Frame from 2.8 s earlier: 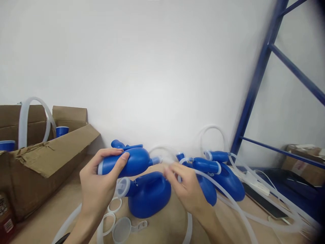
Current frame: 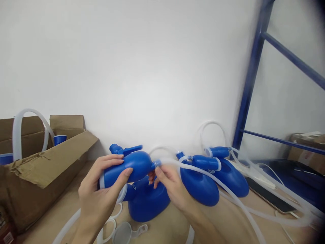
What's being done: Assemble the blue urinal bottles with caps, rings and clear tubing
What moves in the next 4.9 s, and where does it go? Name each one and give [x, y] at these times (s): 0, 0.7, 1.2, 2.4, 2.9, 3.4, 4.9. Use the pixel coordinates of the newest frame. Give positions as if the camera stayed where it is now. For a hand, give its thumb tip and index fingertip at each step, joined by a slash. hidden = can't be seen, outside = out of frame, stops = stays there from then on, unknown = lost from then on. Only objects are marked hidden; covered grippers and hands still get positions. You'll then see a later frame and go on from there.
blue funnel receiver with handle: [129, 168] [129, 168] [132, 170] [150, 180] [173, 164] [173, 163] [141, 183]
clear tubing: [219, 183] [222, 182] [225, 183] [221, 189] [240, 179] [243, 181] [217, 168]
translucent cap with tab: [122, 234] [122, 234] [122, 234] [122, 234] [122, 234] [149, 235] [116, 181]
left hand: [127, 165]/[121, 164] [127, 165]/[121, 163] [128, 167]/[123, 167] [149, 200]/[145, 162] [124, 233]/[128, 236] outside/[148, 236] [120, 161]/[131, 156]
right hand: [156, 164]/[152, 181] [159, 161]/[150, 173] [163, 161]/[153, 172] [159, 190]/[154, 155] [182, 169]/[176, 149] [182, 168]/[177, 149] [157, 189]/[143, 165]

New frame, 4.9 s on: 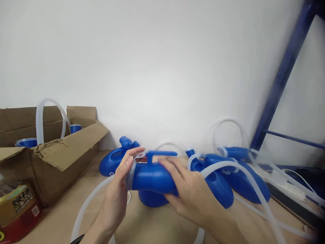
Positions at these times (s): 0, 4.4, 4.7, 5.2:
blue funnel receiver with handle: [153, 178] [157, 205] [154, 188] [154, 186]
clear tubing: [244, 171] [274, 189] [248, 174] [248, 171]
translucent cap with tab: [131, 174] [136, 191] [137, 184] hidden
left hand: [132, 153]/[142, 149] [152, 165]/[166, 162] [147, 154]/[151, 147] [150, 157]/[152, 171]
right hand: [168, 185]/[155, 159] [159, 205]/[158, 173] [153, 197]/[157, 165] [154, 193]/[158, 165]

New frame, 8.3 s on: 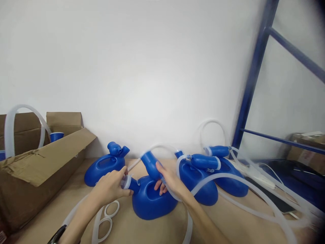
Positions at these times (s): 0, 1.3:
blue funnel receiver with handle: [152, 166] [167, 150]
blue urinal bottle: [154, 199] [160, 172]
clear tubing: [236, 178] [192, 191]
left hand: [131, 190]/[127, 177] [146, 167]/[138, 165]
right hand: [156, 161]/[153, 172] [203, 179]/[197, 162]

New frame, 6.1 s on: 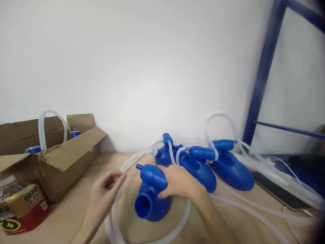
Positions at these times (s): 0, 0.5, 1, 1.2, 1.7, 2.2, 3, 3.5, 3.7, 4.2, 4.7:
blue urinal bottle: [154, 202] [151, 202] [150, 201] [151, 202] [155, 204] [154, 208] [154, 209] [156, 197] [155, 199] [157, 207] [158, 208]
blue funnel receiver with handle: [153, 176] [151, 179] [150, 178] [151, 178] [151, 181] [154, 190] [154, 186] [149, 174] [146, 173] [143, 174] [142, 176]
white plastic ring: hidden [129, 193] [127, 196] [128, 195] hidden hidden hidden [130, 179] [129, 173] hidden hidden
white plastic ring: hidden [104, 197] [104, 197] [104, 197] [104, 197] [104, 197] [104, 197] [105, 189] [109, 189] [119, 188] [132, 188]
left hand: [127, 172]/[125, 177] [134, 205]/[140, 194] [130, 206]/[133, 196] [133, 206]/[135, 200] [134, 203]/[142, 199] [123, 229]/[123, 222] [138, 211]/[145, 203] [107, 182]/[110, 180] [107, 198]/[109, 188] [103, 177]/[106, 173] [133, 194]/[130, 190]
right hand: [159, 198]/[158, 173] [157, 206]/[150, 173] [158, 200]/[151, 168] [158, 201]/[152, 168] [157, 206]/[155, 172] [159, 214]/[156, 174] [156, 207]/[154, 173] [150, 193]/[159, 170] [148, 191]/[156, 168] [149, 201]/[149, 165] [148, 201]/[148, 165]

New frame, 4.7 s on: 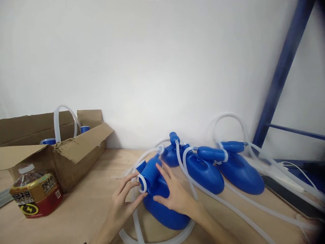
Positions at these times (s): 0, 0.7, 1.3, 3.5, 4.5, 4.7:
blue urinal bottle: [166, 205] [166, 205] [166, 204] [149, 174] [163, 200] hidden
blue funnel receiver with handle: [151, 173] [151, 170] [139, 177] [172, 183] [157, 168] [166, 167]
white plastic ring: [142, 184] [141, 178] [125, 187] [152, 174] [146, 168] [159, 172]
left hand: [143, 190]/[139, 186] [143, 182]/[141, 169] [128, 189]/[125, 175] [157, 175]/[165, 151] [156, 168]/[151, 167] [169, 180]/[164, 155]
right hand: [156, 198]/[156, 163] [155, 194]/[162, 158] [159, 188]/[158, 167] [183, 183]/[173, 168] [163, 192]/[165, 163] unknown

